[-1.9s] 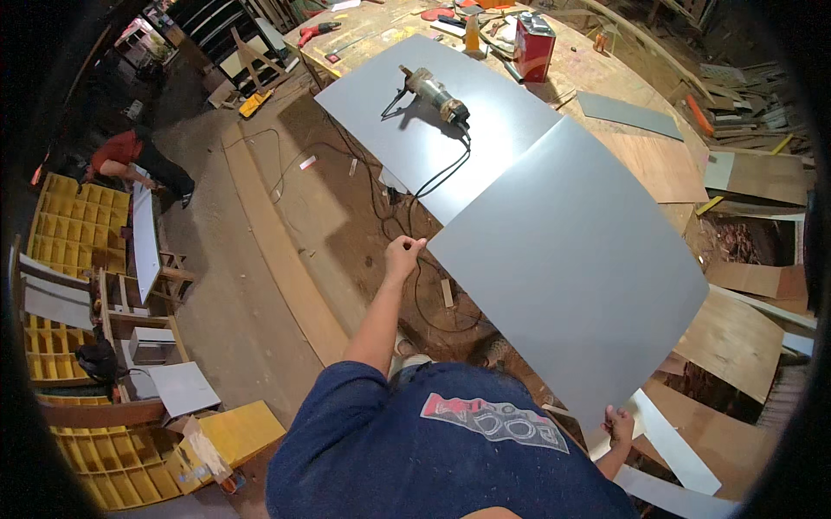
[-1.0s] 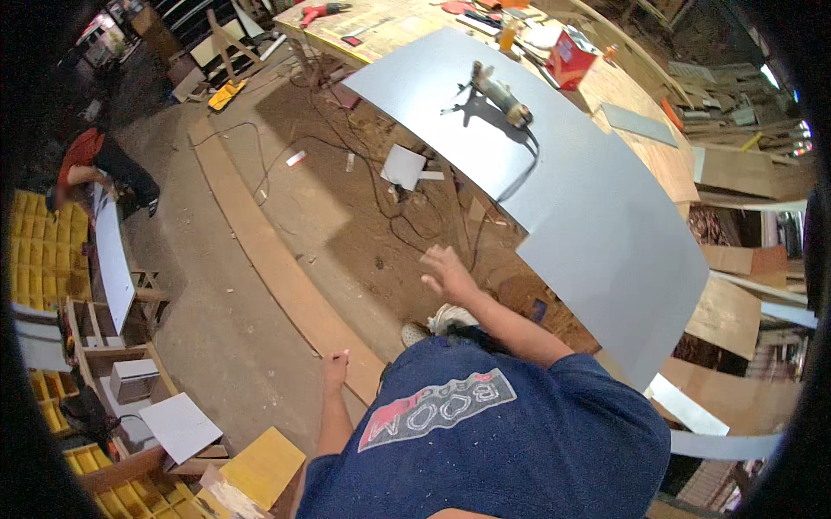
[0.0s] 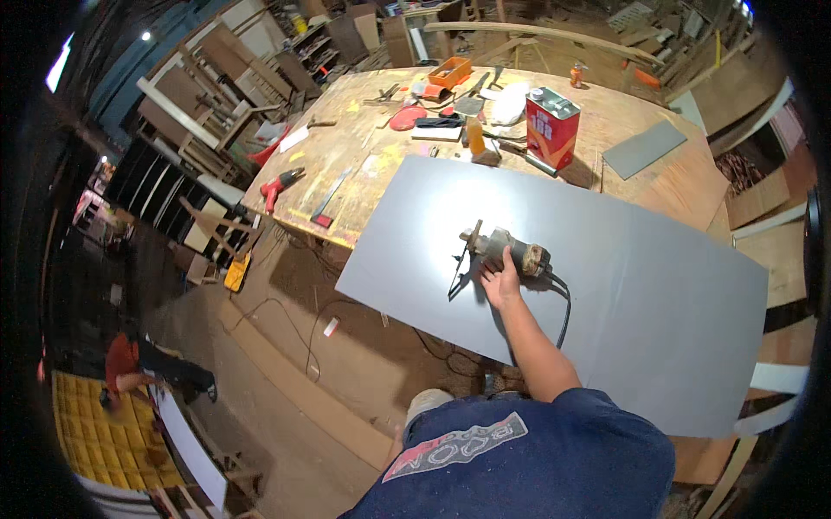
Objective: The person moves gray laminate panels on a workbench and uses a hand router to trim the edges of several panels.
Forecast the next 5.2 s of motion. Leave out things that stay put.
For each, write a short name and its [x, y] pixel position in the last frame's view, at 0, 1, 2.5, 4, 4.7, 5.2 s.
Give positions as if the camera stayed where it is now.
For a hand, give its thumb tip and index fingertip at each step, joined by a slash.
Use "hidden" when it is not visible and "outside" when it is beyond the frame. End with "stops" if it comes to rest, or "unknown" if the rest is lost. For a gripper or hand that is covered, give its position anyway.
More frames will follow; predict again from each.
corded hand router: [509, 252] [519, 300] outside [504, 456] [568, 438] [581, 432]
left hand: [416, 433]/[413, 435] [398, 289]/[415, 290] outside [555, 433]/[565, 437] [631, 378]/[658, 357] [631, 379]/[658, 358]
right hand: [510, 246]/[492, 252] [528, 296]/[525, 289] [498, 495]/outside [511, 443]/[531, 436] [564, 426]/[577, 421] [574, 428]/[586, 415]

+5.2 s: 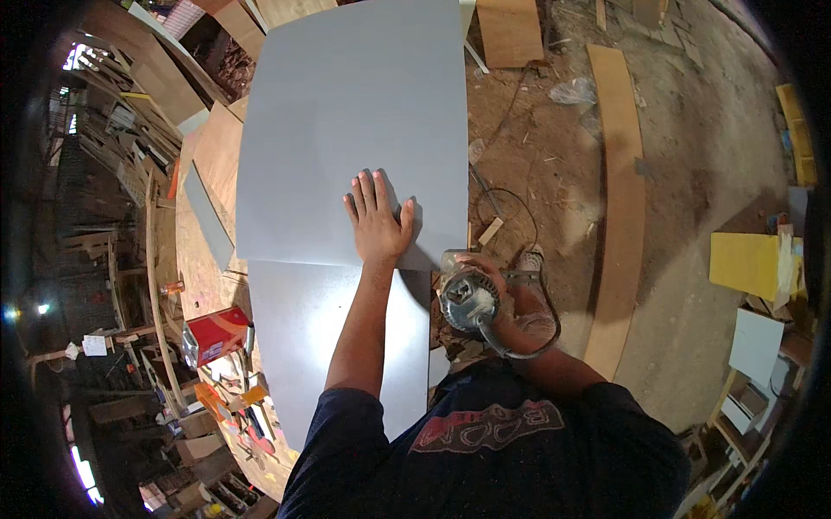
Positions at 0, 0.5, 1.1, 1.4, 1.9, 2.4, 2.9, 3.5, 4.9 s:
corded hand router: [469, 295] [480, 270] [474, 208] [472, 176] [470, 127] [462, 71] [465, 61] [482, 65] outside
left hand: [410, 200]/[374, 172] [418, 201]/[382, 169] [414, 210]/[379, 176] [415, 212]/[381, 177] [418, 217]/[383, 180] [425, 226]/[383, 183] [441, 188]/[388, 149] unknown
right hand: [476, 283]/[463, 258] [488, 248]/[462, 243] [446, 215]/[449, 200] [440, 192]/[458, 158] [443, 144]/[458, 116] [439, 92]/[460, 70] [441, 80]/[461, 58] [449, 78]/[465, 54] outside

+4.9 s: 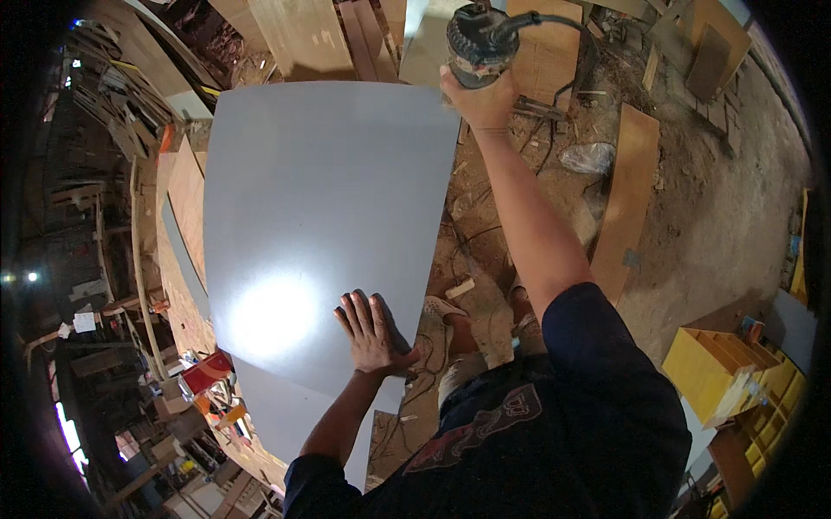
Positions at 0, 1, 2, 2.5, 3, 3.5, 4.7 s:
corded hand router: [480, 45] [629, 282] [517, 380] [421, 440] [393, 439] [410, 380] [455, 122]
left hand: [418, 345]/[371, 297] [451, 115]/[441, 89] [402, 393]/[402, 368] [352, 337]/[334, 312] [361, 297]/[329, 257] [363, 304]/[331, 264] [365, 326]/[333, 276]
right hand: [442, 70]/[478, 53] [591, 275]/[616, 251] [482, 371]/[508, 349] [411, 435]/[418, 415] [385, 425]/[398, 414] [394, 381]/[410, 350] [430, 111]/[470, 82]

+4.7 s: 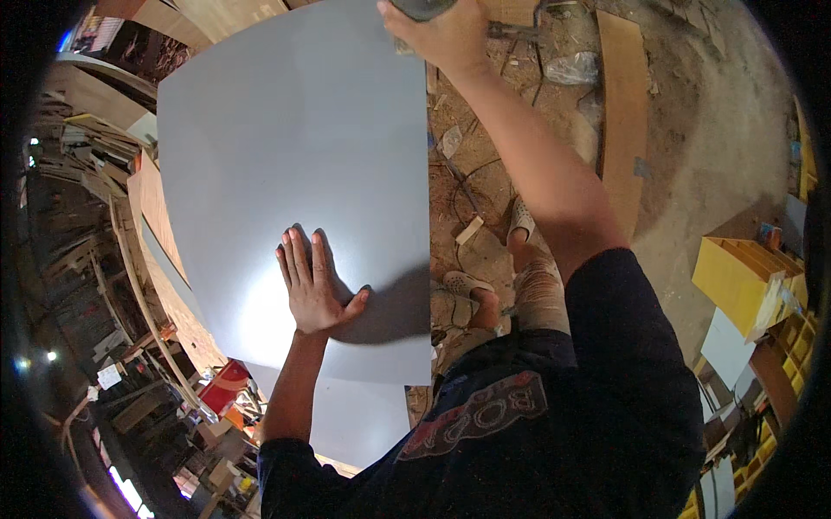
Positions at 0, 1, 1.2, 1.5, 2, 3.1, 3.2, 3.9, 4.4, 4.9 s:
corded hand router: [418, 10] [625, 292] [626, 296] [636, 286] [656, 252] outside outside outside outside outside
left hand: [368, 288]/[315, 235] [411, 248]/[402, 200] [409, 142]/[400, 97] [404, 113]/[387, 73] [424, 365]/[408, 346] [441, 116]/[424, 98] [442, 96]/[425, 79] [263, 169]/[231, 202] [267, 164]/[232, 200] [272, 162]/[235, 200]
right hand: [384, 3]/outside [585, 287]/[600, 269] [586, 295]/[606, 273] [592, 289]/[610, 261] [608, 259]/[623, 234] [529, 23]/outside [523, 11]/outside outside [477, 0]/outside outside

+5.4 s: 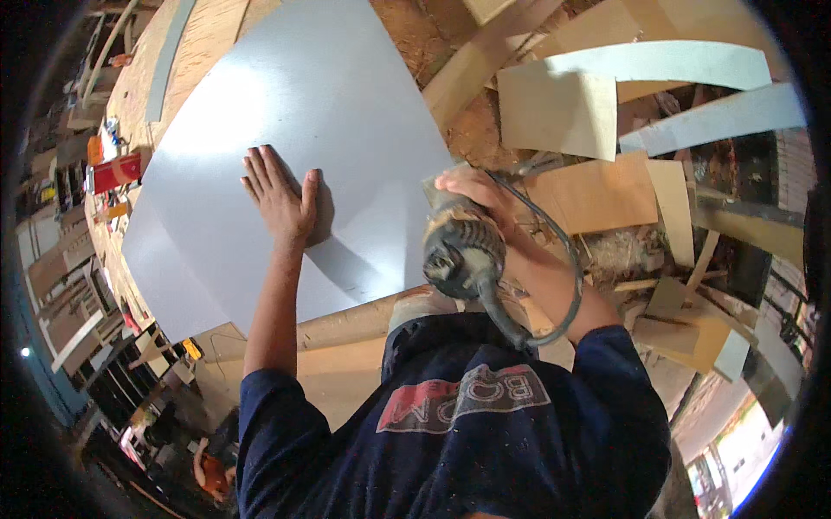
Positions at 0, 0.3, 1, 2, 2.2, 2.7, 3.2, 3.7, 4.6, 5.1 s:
corded hand router: [462, 243] [432, 206] [408, 137] [389, 77] [385, 61] outside outside outside [603, 210] [626, 261]
thin gray laminate strip: hidden hidden hidden hidden hidden [385, 59] [385, 59] [385, 59] [523, 221] [570, 297]
right hand: [445, 220]/[449, 185] [420, 199]/[431, 151] [397, 159]/[401, 97] [367, 66]/[367, 37] [364, 49]/[367, 23] [327, 16]/outside outside outside [550, 190]/[577, 166] [584, 239]/[610, 222]

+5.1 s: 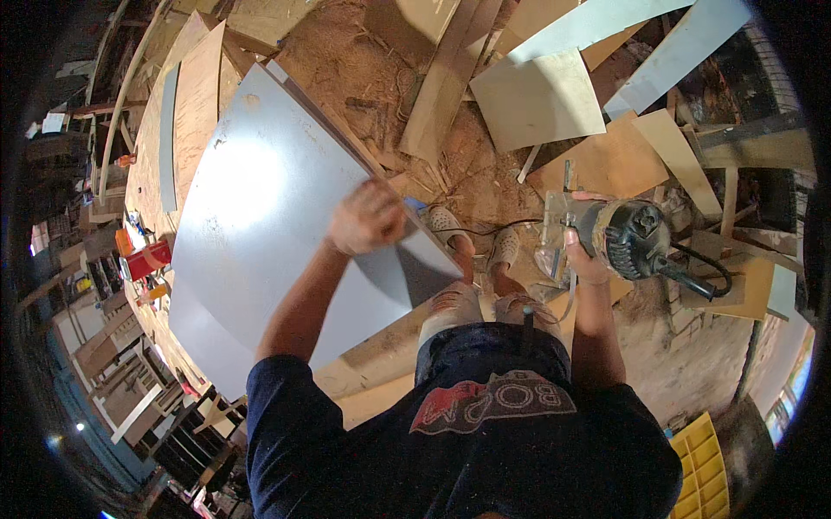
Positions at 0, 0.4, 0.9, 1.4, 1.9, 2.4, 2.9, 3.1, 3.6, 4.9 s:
corded hand router: [615, 236] [626, 255] [622, 265] [639, 236] [686, 221] [562, 302] [535, 298] [518, 313] [498, 323] [430, 253]
thin gray laminate strip: [571, 288] [581, 307] [576, 312] [567, 263] [561, 264] hidden hidden hidden hidden hidden
left hand: [396, 213]/[397, 207] [431, 249]/[432, 235] [462, 290]/[474, 278] [556, 314]/[549, 299] [545, 294]/[544, 280] [308, 339]/[316, 351] [307, 328]/[317, 339] [300, 328]/[295, 345] [275, 134]/[234, 130] [257, 73]/[226, 88]
right hand: [564, 227]/[587, 201] [575, 248]/[596, 225] [570, 259]/[592, 232] [582, 223]/[601, 202] [629, 195]/[658, 163] [522, 300]/[541, 258] [506, 304]/[516, 264] [498, 302]/[495, 272] [482, 303]/[475, 277] [415, 234]/[404, 206]

